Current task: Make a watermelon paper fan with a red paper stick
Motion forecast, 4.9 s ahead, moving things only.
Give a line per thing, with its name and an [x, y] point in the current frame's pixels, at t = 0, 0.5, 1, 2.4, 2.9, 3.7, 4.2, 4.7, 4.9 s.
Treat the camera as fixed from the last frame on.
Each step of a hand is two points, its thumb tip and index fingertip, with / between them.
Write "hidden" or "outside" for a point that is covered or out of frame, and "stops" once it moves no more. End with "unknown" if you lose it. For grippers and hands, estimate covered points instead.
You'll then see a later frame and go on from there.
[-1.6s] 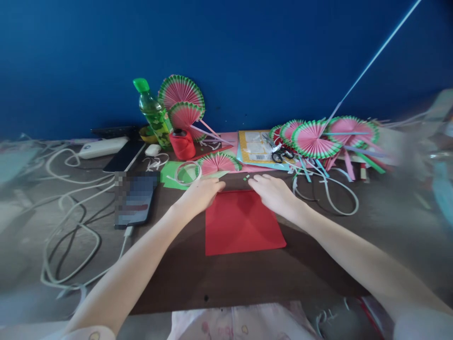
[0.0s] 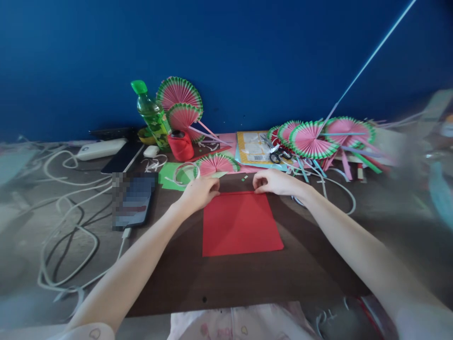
right hand: [255, 191]/[257, 191] [249, 193]/[247, 192] [252, 191]/[248, 194] [255, 196]/[252, 196] [253, 197]/[252, 196] [255, 191]/[250, 193] stops

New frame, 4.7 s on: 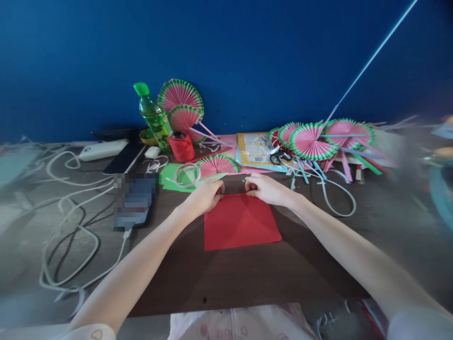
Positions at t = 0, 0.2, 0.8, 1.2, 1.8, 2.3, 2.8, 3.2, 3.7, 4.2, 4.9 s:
red paper sheet: [240, 221] [240, 221] [239, 221] [239, 222] [238, 221] [237, 217] [236, 218] [231, 220] [227, 217] [229, 205] [232, 197]
left hand: [221, 195]/[223, 196] [220, 195]/[223, 196] [221, 197]/[227, 196] [220, 196]/[225, 199] [218, 195]/[224, 197] [219, 193]/[222, 195] [222, 194]/[223, 197] [228, 204]/[232, 203] [244, 217]/[244, 211] [234, 220]/[235, 213] [219, 214]/[216, 218]
right hand: [248, 193]/[248, 193] [249, 193]/[250, 193] [253, 195]/[251, 198] [250, 198]/[249, 195] [250, 196]/[250, 196] [250, 193]/[247, 195] [245, 197]/[245, 196] [246, 209]/[248, 209] [250, 204]/[251, 205] [249, 213]/[255, 209] [252, 209]/[247, 213]

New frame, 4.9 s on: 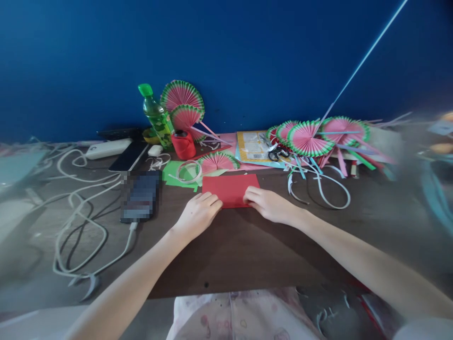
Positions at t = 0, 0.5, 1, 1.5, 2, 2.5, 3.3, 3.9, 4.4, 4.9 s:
left hand: [219, 207]/[216, 211] [219, 203]/[218, 205] [215, 202]/[219, 204] [215, 202]/[217, 205] [217, 200]/[220, 202] [216, 198]/[219, 201] [216, 195]/[217, 199] [216, 193]/[215, 198] [215, 191]/[215, 193] [213, 190]/[216, 193]
right hand: [250, 201]/[246, 206] [248, 202]/[246, 207] [247, 199]/[247, 201] [246, 202]/[246, 203] [245, 195]/[244, 199] [243, 196]/[242, 199] [243, 193]/[243, 196] [243, 189]/[244, 193] [242, 189]/[244, 192] [241, 187]/[245, 188]

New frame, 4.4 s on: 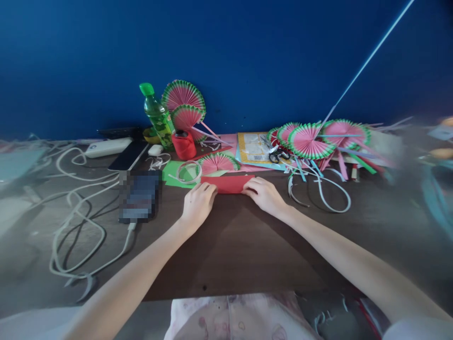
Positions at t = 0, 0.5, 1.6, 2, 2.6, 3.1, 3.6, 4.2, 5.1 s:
left hand: [215, 192]/[215, 195] [213, 192]/[216, 195] [214, 189]/[216, 191] [215, 188]/[215, 193] [215, 188]/[216, 190] [215, 185]/[216, 186] [223, 197]/[219, 183] [227, 202]/[224, 184] [223, 200]/[222, 183]
right hand: [243, 191]/[244, 194] [242, 188]/[246, 190] [241, 186]/[245, 188] [241, 187]/[243, 190] [243, 185]/[244, 189] [242, 184]/[244, 187] [242, 184]/[244, 185] [234, 198]/[225, 187] [240, 200]/[236, 197]

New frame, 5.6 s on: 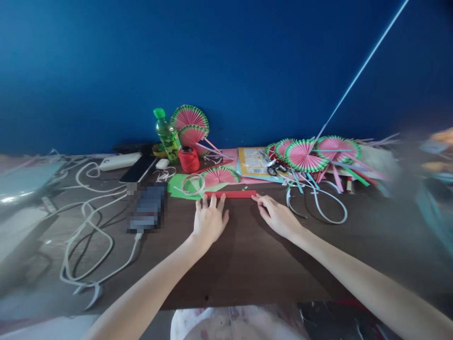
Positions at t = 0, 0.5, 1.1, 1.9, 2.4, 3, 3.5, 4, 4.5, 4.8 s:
white tape roll: [193, 185] [193, 185] [184, 185] [216, 182] [214, 181] [225, 175] [214, 180] [223, 180] stops
left hand: [225, 211]/[224, 196] [227, 211]/[225, 195] [193, 192]/[193, 184] [227, 188]/[227, 186] [227, 187]/[230, 184] [230, 190]/[235, 191] [224, 186]/[229, 185] [233, 192]/[235, 187] [231, 191]/[235, 185] [231, 188]/[235, 181]
right hand: [262, 207]/[258, 209] [251, 202]/[251, 204] [228, 195]/[232, 198] [235, 193]/[232, 190] [239, 183]/[236, 180] [233, 191]/[232, 171] [233, 191]/[230, 174] [233, 191]/[226, 180] [232, 191]/[225, 177] [232, 191]/[227, 185]

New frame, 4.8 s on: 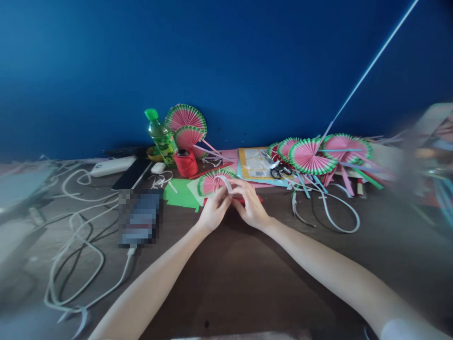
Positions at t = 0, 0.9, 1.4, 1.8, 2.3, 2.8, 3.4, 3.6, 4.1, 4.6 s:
red paper sheet: [233, 201] [233, 201] [233, 201] [233, 201] [233, 201] [233, 201] [239, 207] [242, 208] [247, 217] [252, 216]
white tape roll: [222, 187] [222, 187] [223, 191] [221, 192] [221, 193] [216, 195] [185, 197] [185, 203] stops
left hand: [232, 196]/[236, 188] [229, 196]/[234, 197] [229, 196]/[233, 202] [230, 192]/[231, 200] [229, 195]/[230, 203] [224, 188]/[228, 198] [203, 200]/[200, 201] [214, 201]/[215, 203] [222, 212]/[221, 215] [226, 220]/[226, 220]
right hand: [234, 200]/[227, 194] [237, 194]/[234, 195] [238, 195]/[233, 198] [238, 195]/[234, 196] [237, 195]/[234, 196] [239, 191]/[239, 191] [228, 205]/[229, 197] [230, 203]/[232, 200] [232, 214]/[234, 214] [238, 212]/[236, 217]

